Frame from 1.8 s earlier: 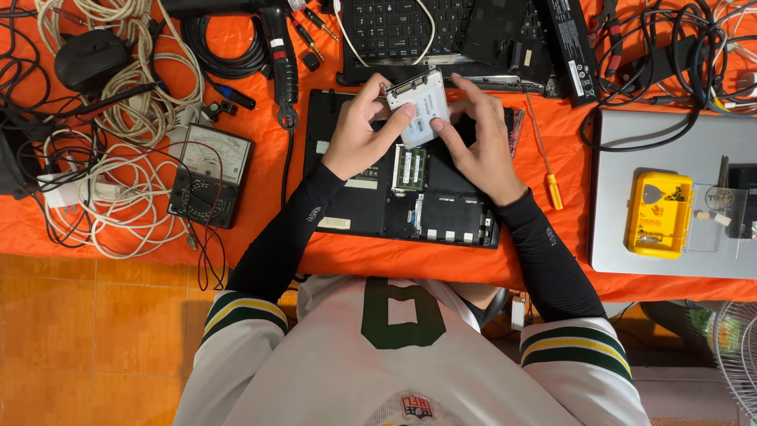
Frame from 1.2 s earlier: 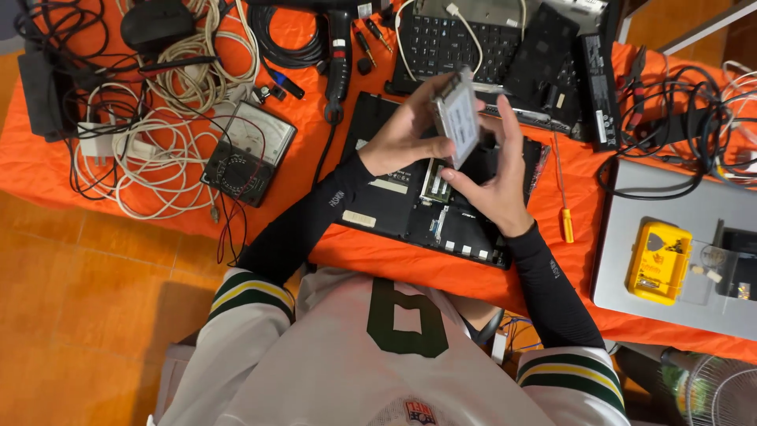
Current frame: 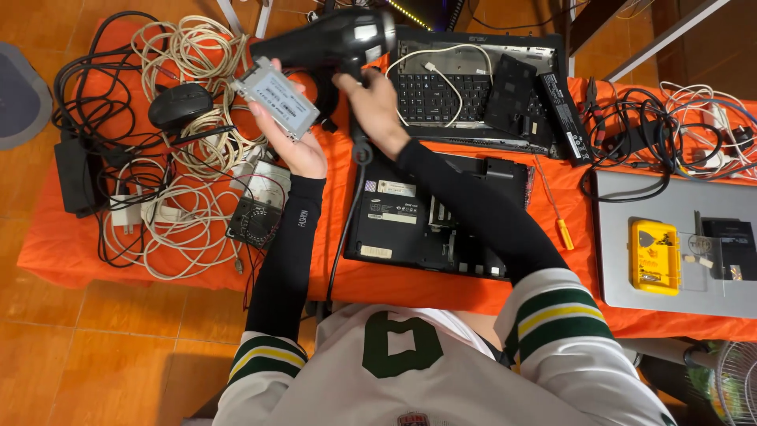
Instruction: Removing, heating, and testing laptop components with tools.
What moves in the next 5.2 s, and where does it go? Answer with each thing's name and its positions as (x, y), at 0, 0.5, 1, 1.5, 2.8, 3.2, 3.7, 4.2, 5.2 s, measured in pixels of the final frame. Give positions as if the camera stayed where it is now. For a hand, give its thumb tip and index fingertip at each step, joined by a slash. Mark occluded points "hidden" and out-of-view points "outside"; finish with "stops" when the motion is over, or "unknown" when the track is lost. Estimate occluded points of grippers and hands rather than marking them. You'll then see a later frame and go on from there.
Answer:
silver 2.5-inch SSD with white label: (277, 98) (309, 90) (356, 103) (366, 104) (368, 105) (377, 131) (366, 109) (359, 103) (358, 121)
black hair dryer: (334, 43) (478, 91) (494, 131) (500, 135) (507, 135) (508, 133) (499, 133) stops
left hand: (254, 107)/(261, 66) (291, 101)/(300, 64) (355, 119)/(349, 80) (383, 126)/(346, 79) (386, 133)/(360, 84) (359, 128)/(383, 131) (350, 117)/(365, 87) (361, 121)/(345, 82) (323, 109)/(364, 92)
right hand: (341, 77)/(347, 82) (471, 130)/(464, 129) (484, 170)/(479, 168) (485, 176)/(482, 172) (491, 174)/(487, 171) (492, 172)/(488, 168) (485, 172)/(482, 169) stops

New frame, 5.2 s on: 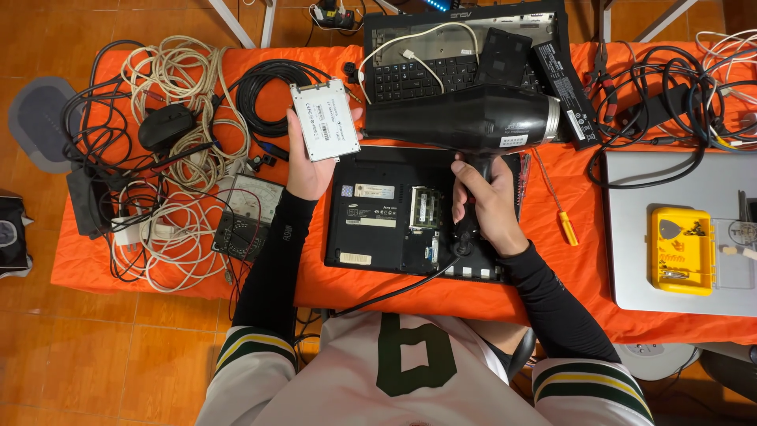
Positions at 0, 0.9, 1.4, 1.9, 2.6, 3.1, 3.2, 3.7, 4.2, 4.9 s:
silver 2.5-inch SSD with white label: (325, 121) (350, 139) (355, 135) (346, 129) (344, 127) (339, 124) (338, 124) (335, 120) (333, 119) (327, 111)
left hand: (283, 113)/(330, 88) (333, 142)/(361, 123) (362, 149)/(362, 109) (351, 139)/(350, 104) (345, 136)/(346, 102) (340, 133)/(343, 103) (339, 133)/(342, 102) (336, 130)/(333, 96) (333, 128)/(329, 94) (340, 128)/(307, 87)

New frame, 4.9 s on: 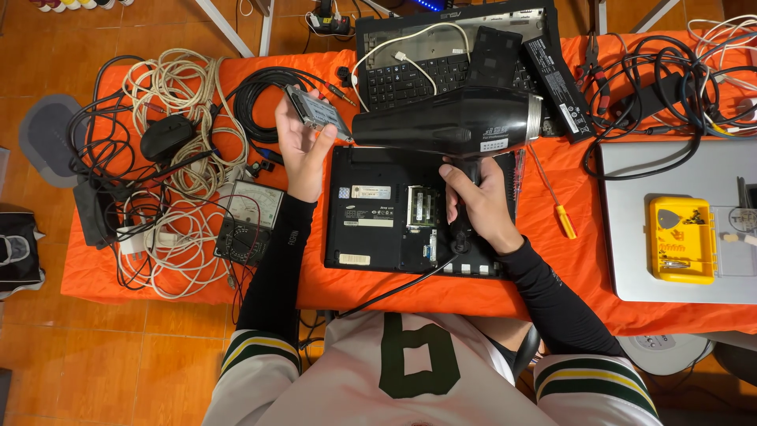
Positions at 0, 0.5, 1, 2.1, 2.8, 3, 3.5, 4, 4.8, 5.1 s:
silver 2.5-inch SSD with white label: (318, 112) (318, 113) (318, 114) (321, 114) (333, 129) (335, 129) (339, 133) stops
black hair dryer: (453, 123) (452, 123) (453, 121) (456, 119) (459, 118) (459, 117) (458, 117) (462, 117) (465, 114) (464, 103)
left hand: (332, 129)/(298, 89) (332, 128)/(299, 90) (333, 129)/(298, 92) (336, 129)/(300, 91) (336, 137)/(329, 101) (337, 138)/(332, 102) (343, 140)/(339, 104) (341, 140)/(342, 107) (340, 138)/(348, 110) (339, 133)/(349, 105)
right hand: (446, 169)/(443, 162) (445, 169)/(443, 163) (446, 167)/(443, 162) (448, 166)/(446, 162) (451, 164)/(448, 159) (451, 164)/(448, 159) (451, 165)/(449, 159) (451, 165)/(449, 159) (453, 162)/(452, 155) (453, 152)/(453, 146)

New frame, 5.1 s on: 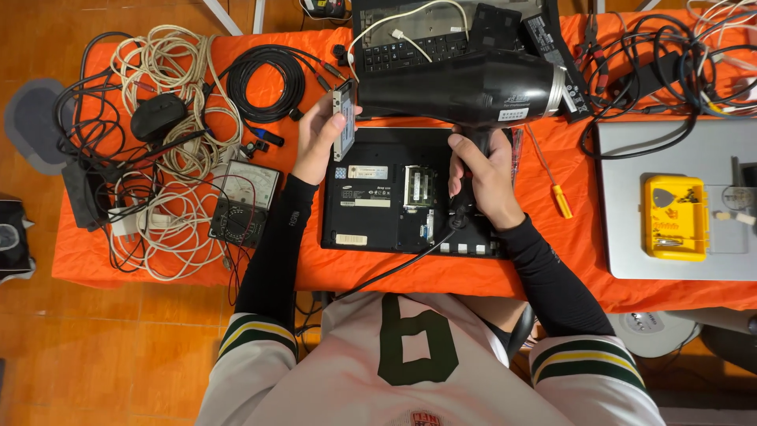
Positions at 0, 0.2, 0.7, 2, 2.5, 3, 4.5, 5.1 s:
silver 2.5-inch SSD with white label: (344, 120) (342, 115) (330, 107) (359, 119) (345, 93) (257, 99) (401, 105) (445, 148)
black hair dryer: (467, 90) (467, 93) (462, 101) (476, 96) (465, 95) outside (260, 68) (260, 68)
left hand: (340, 118)/(349, 92) (333, 113)/(350, 91) (305, 105)/(340, 86) (355, 122)/(372, 100) (313, 97)/(341, 73) (263, 97)/(264, 65) (389, 130)/(355, 65) (425, 152)/(426, 128)
right hand: (455, 139)/(454, 133) (456, 140)/(455, 135) (454, 144)/(453, 139) (469, 142)/(466, 136) (465, 142)/(462, 136) (355, 42)/(363, 49) (446, 104)/(428, 122) (461, 184)/(474, 114)

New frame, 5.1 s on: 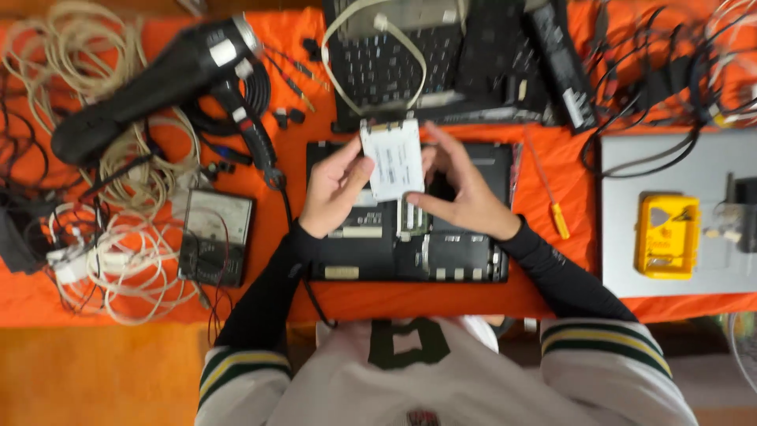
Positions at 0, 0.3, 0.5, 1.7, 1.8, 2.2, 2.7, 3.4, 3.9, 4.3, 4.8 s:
silver 2.5-inch SSD with white label: (393, 159) (400, 164) (410, 182) (403, 190) (403, 192) (400, 199) (410, 197) (403, 204) stops
red multimeter probe: hidden hidden hidden hidden hidden (9, 155) (291, 148) (390, 201) (378, 204) stops
black multimeter probe: (122, 172) (122, 172) (122, 172) (32, 161) (24, 160) (64, 128) (208, 151) (402, 183) stops
left hand: (371, 163)/(374, 131) (376, 170)/(378, 133) (387, 187)/(392, 146) outside (5, 185)/outside (33, 145)/(16, 129) (309, 158)/(303, 134) (387, 195)/(407, 188) (387, 195)/(404, 187) stops
right hand: (409, 202)/(424, 127) (409, 213)/(428, 127) (418, 221)/(432, 143) (413, 200)/(415, 143) (410, 202)/(413, 145) (399, 211)/(402, 154) (400, 190)/(410, 137) (398, 181)/(386, 156) (400, 180)/(385, 156) (399, 187)/(386, 155) (403, 182)/(389, 147)

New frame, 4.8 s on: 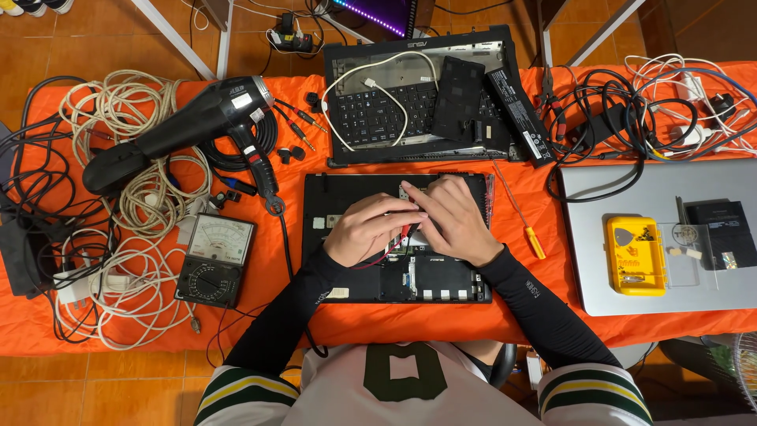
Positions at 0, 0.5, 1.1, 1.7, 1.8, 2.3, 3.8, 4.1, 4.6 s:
red multimeter probe: (405, 230) (403, 208) (391, 178) (395, 178) (392, 185) (393, 201) (393, 204) (389, 202) (395, 206)
black multimeter probe: (415, 222) (428, 210) (487, 208) (480, 196) (476, 199) (474, 216) (465, 215) stops
left hand: (402, 221)/(422, 213) (400, 217)/(416, 202) (401, 181)/(401, 171) (408, 179)/(411, 175) (401, 181)/(405, 182) (403, 203)/(404, 201) (405, 207)/(405, 206) stops
right hand: (420, 213)/(406, 181) (421, 210)/(424, 197) (465, 196)/(465, 184) (466, 195)/(463, 192) (463, 197)/(455, 198) (459, 207)/(449, 218) (449, 210)/(443, 220) (447, 210)/(441, 219) (452, 213)/(446, 223)

